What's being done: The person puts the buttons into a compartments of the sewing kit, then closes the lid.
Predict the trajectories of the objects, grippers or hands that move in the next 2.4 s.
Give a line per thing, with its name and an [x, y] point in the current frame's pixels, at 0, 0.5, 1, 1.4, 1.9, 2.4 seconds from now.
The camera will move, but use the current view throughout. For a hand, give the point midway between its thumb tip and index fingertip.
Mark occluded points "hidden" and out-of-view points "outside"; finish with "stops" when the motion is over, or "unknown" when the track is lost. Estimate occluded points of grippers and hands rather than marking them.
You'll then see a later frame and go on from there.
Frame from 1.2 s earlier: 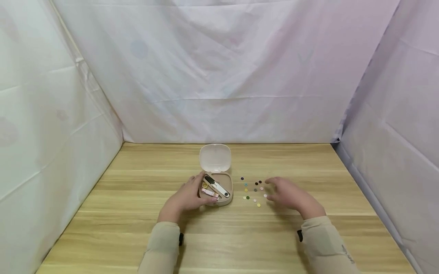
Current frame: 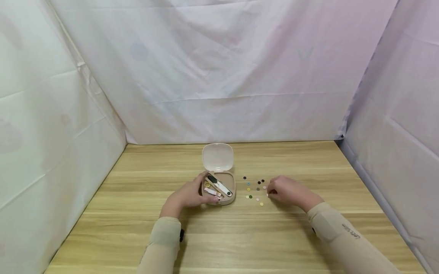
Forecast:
white button: [268, 195] [267, 196] [257, 190] [250, 186] stops
right hand: [271, 198] [270, 198] [268, 194] [264, 193] stops

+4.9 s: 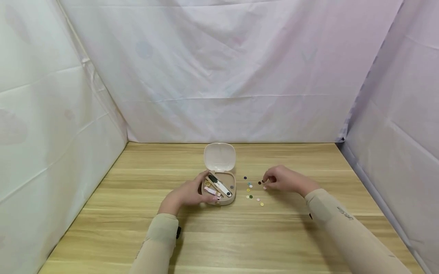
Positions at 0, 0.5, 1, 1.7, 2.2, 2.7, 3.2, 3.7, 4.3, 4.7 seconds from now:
pink button: [265, 187] [265, 188] [265, 187] [259, 185] [252, 179] [242, 175] [233, 180] [230, 183] stops
right hand: [265, 187] [265, 190] [267, 191] [261, 186] [254, 181] [243, 179] [234, 183] [231, 183] [234, 178] [241, 176]

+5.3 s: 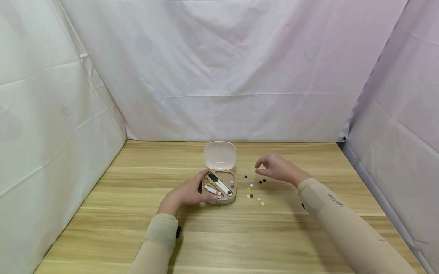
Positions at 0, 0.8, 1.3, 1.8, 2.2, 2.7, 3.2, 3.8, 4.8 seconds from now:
dark maroon button: [264, 180] [264, 180] [264, 180] [264, 181] [264, 181] [264, 180] [259, 177] [249, 172] [235, 174]
right hand: [257, 172] [266, 179] [265, 182] [265, 183] [265, 183] [266, 182] [261, 179] [251, 175] [235, 177]

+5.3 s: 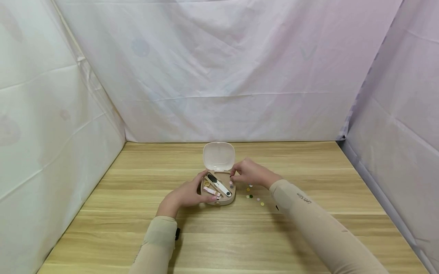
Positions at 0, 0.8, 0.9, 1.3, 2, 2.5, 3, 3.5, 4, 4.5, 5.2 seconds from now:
white button: [250, 186] [250, 186] [250, 186] [250, 186] [250, 186] [251, 185] [251, 185] [250, 185] [248, 182] [238, 180] [227, 183]
right hand: [232, 181] [233, 180] [233, 180] [235, 178] [242, 177] [249, 185] [252, 189] [252, 188] [251, 186] [240, 182] [229, 184]

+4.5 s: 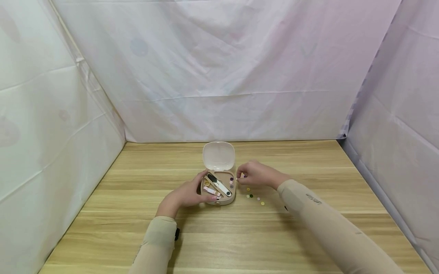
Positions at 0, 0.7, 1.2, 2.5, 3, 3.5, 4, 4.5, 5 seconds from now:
white button: [238, 180] [227, 182] stops
right hand: [240, 182] [228, 184] [229, 185] [238, 179] [249, 180] [256, 194] [260, 202] stops

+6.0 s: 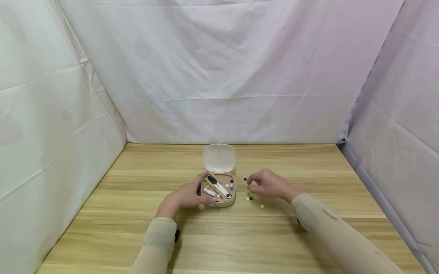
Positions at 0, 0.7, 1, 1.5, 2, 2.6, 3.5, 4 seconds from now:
white button: [248, 186] [231, 179] [228, 181] stops
right hand: [249, 189] [231, 183] [229, 183] [228, 184] [230, 182] [235, 179] [247, 196] [249, 202]

